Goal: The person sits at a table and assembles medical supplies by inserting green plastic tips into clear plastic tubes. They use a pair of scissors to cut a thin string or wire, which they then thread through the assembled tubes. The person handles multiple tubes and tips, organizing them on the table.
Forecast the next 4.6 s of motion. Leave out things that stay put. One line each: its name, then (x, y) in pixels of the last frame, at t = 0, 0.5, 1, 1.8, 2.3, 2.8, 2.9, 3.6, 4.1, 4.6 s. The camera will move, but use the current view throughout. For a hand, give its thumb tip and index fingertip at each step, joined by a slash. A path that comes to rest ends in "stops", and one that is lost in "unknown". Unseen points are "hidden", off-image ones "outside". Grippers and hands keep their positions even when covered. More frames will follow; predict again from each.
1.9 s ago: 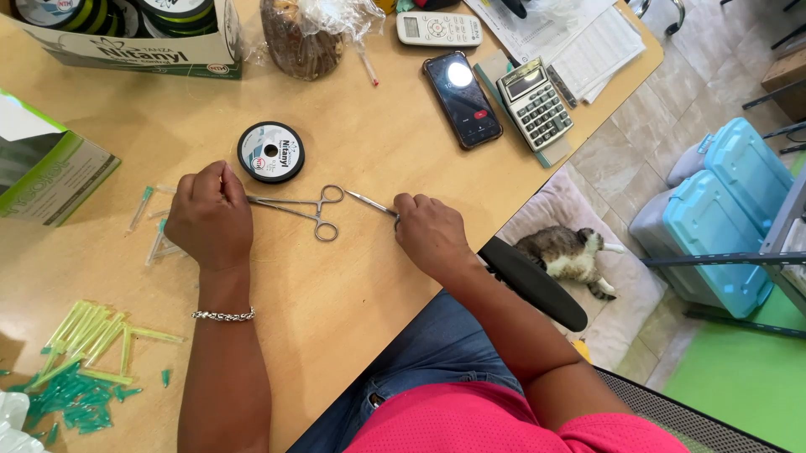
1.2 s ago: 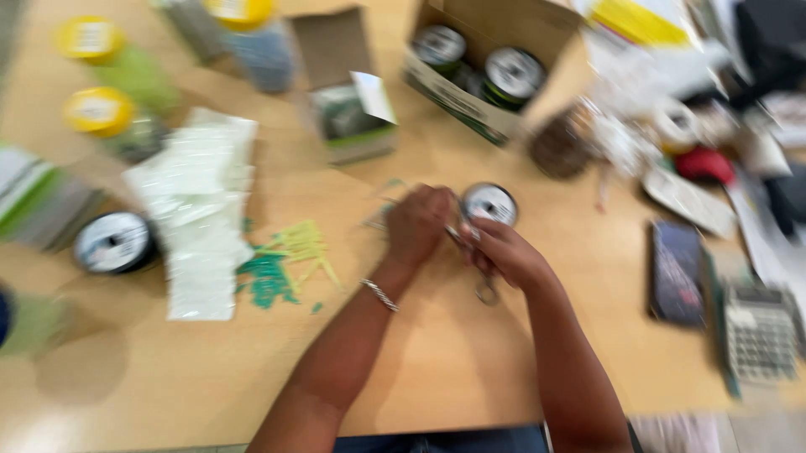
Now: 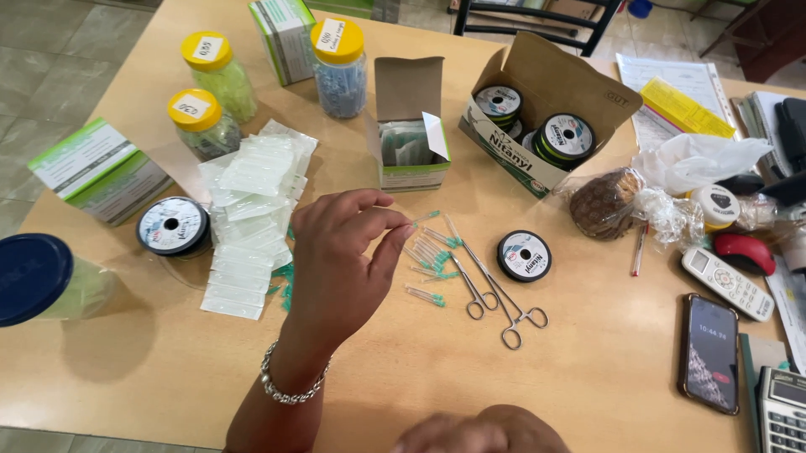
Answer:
thin nylon thread: (422, 223) (428, 229) (429, 234) (473, 287) (590, 297) (601, 300) (607, 302) (615, 270) (638, 249) (514, 256)
left hand: (407, 227)/(402, 228) (421, 229)/(418, 231) (419, 235)/(420, 239) (429, 299)/(452, 292) unknown

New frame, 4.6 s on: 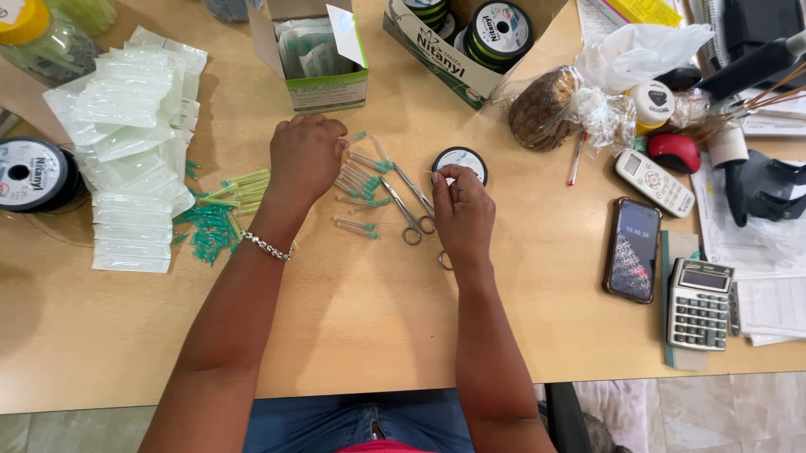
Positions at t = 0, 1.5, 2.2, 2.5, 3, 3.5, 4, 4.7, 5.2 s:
needle with green plastic hub: hidden (425, 184) (351, 198) (308, 186) (323, 192) (322, 193) (321, 193) (315, 189) (311, 185)
thin nylon thread: (440, 176) (432, 178) (375, 202) (369, 222) (358, 224) (360, 221) (359, 220) (348, 221) (351, 217)
left hand: (343, 141)/(342, 136) (323, 198)/(324, 193) (351, 205)/(345, 182) (318, 191)/(314, 171) (333, 198)/(330, 173) (332, 199)/(330, 168) (330, 198)/(328, 169) (326, 195)/(315, 162) (322, 192)/(307, 160)
right hand: (439, 179)/(439, 179) (435, 178)/(429, 174) (377, 202)/(379, 194) (372, 221)/(376, 219) (363, 222)/(367, 220) (366, 220)/(369, 218) (366, 217)/(368, 216) (350, 224)/(366, 193) (353, 215)/(357, 214)

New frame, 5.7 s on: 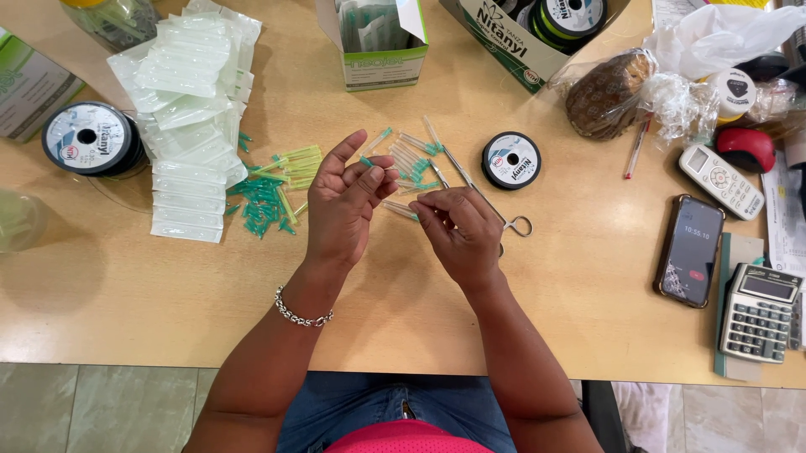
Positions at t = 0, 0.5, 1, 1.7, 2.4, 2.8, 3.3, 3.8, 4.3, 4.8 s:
needle with green plastic hub: (368, 162) (381, 170) (379, 169) (426, 205) (412, 195) (428, 211) stops
thin nylon thread: (413, 201) (415, 201) (417, 200) (429, 195) (414, 182) (446, 184) (493, 162) (450, 176) (439, 183) (432, 189)
left hand: (378, 171)/(362, 136) (391, 177)/(375, 142) (388, 175)/(368, 139) (427, 217)/(423, 200) (411, 204)/(414, 187) (427, 219)/(427, 202) stops
right hand: (417, 200)/(422, 199) (418, 199)/(424, 201) (421, 201)/(430, 188) (430, 199)/(429, 187) (542, 153)/(545, 140) (456, 177)/(455, 178) (503, 161)/(502, 155) (456, 178)/(464, 170) (446, 184)/(450, 179) (435, 191)/(440, 189)

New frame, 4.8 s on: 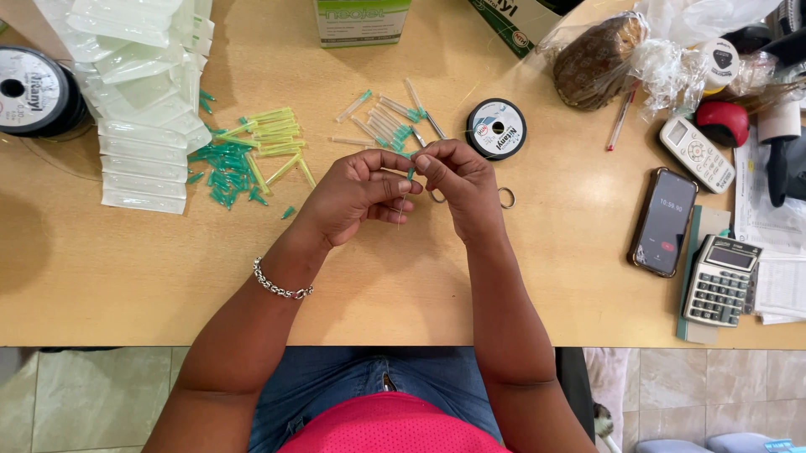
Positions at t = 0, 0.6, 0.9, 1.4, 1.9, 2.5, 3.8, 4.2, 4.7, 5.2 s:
long steel forceps: (438, 131) (438, 131) (438, 131) (438, 131) (438, 131) (438, 131) (457, 207) (463, 209) (456, 140) (523, 116)
needle with green plastic hub: (411, 175) (411, 177) (413, 177) (411, 178) (412, 179) (265, 84) (303, 106) (306, 106) (347, 127) (392, 146)
thin nylon thread: (417, 157) (415, 161) (418, 158) (418, 156) (415, 161) hidden (280, 72) (278, 70) (318, 74) (336, 75)
left hand: (410, 185)/(413, 168) (411, 186)/(414, 169) (413, 189)/(416, 172) (410, 187)/(414, 169) (411, 190)/(414, 172) (274, 95)/(269, 81) (310, 110)/(302, 103) (311, 109)/(302, 104) (346, 125)/(337, 123) (385, 147)/(376, 139)
right hand: (420, 159)/(426, 157) (414, 163)/(417, 156) (421, 157)/(423, 156) (421, 155)/(421, 142) (414, 159)/(418, 158) (459, 184)/(471, 114) (494, 247)/(512, 214) (487, 250)/(510, 233) (379, 156)/(421, 149) (402, 144)/(442, 141)

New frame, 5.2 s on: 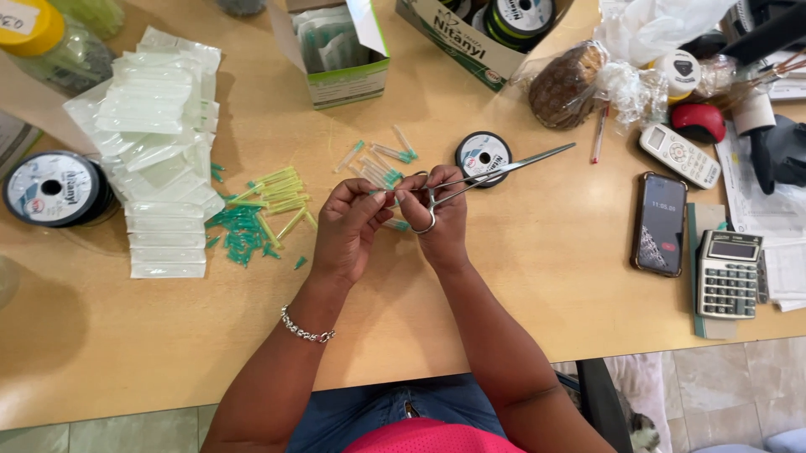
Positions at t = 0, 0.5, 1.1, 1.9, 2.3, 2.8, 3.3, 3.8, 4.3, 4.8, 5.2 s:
long steel forceps: (491, 174) (499, 175) (356, 225) (355, 218) (351, 218) (350, 215) (348, 215) (350, 214) (339, 216) (344, 222) (407, 232)
needle with green plastic hub: (388, 193) (393, 195) (303, 158) (326, 169) (327, 167) (325, 165) (325, 166) (324, 164) (319, 167) (322, 169) (315, 157)
thin nylon thread: (330, 138) (337, 142) (275, 136) (287, 142) (285, 142) (276, 144) (276, 147) hidden hidden hidden (282, 138)
left hand: (382, 195)/(372, 188) (387, 199)/(385, 191) (294, 164)/(295, 164) (321, 172)/(321, 172) (321, 172)/(321, 172) (320, 169)/(323, 168) (321, 170)/(325, 171) (317, 168)/(324, 168) (314, 169)/(320, 170) (317, 172)/(324, 172) (303, 164)/(314, 161)
right hand: (397, 190)/(432, 182) (405, 189)/(438, 183) (368, 304)/(381, 279) (366, 292)/(389, 273) (359, 289)/(384, 271) (355, 278)/(382, 269) (352, 280)/(381, 268) (349, 274)/(378, 268) (358, 286)/(371, 285) (347, 295)/(369, 289) (425, 294)/(436, 264)

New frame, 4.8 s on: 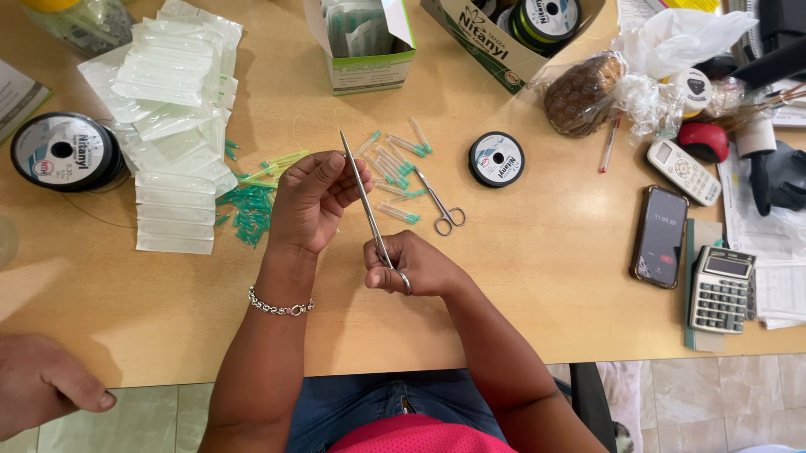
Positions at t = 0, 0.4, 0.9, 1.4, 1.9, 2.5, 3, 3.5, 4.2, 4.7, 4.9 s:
long steel forceps: (368, 208) (427, 223) (490, 224) stops
needle with green plastic hub: (346, 154) (338, 140) (390, 177) (420, 198) (419, 201) (180, 120) (276, 130) stops
thin nylon thread: hidden (309, 119) (351, 143) (410, 196) (444, 200) (424, 192) (409, 187) (411, 201) (408, 197) (408, 206) (405, 210)
left hand: (342, 156)/(347, 157) (328, 147)/(338, 146) (385, 176)/(393, 178) (414, 198)/(419, 200) (412, 202)/(414, 200) (181, 129)/(182, 121) (365, 173)/(340, 142) (412, 206)/(411, 200) (405, 195)/(400, 189) (404, 209)/(404, 206) (401, 216)/(400, 214)
right hand: (361, 282)/(381, 278) (437, 287)/(448, 259) (503, 269)/(512, 243) (426, 211)/(433, 199) (465, 193)/(463, 198) (748, 205)/(735, 214) (406, 189)/(412, 188) (405, 207)/(408, 206) (412, 199)/(414, 197) (415, 206)/(419, 207) (413, 211)/(417, 213)

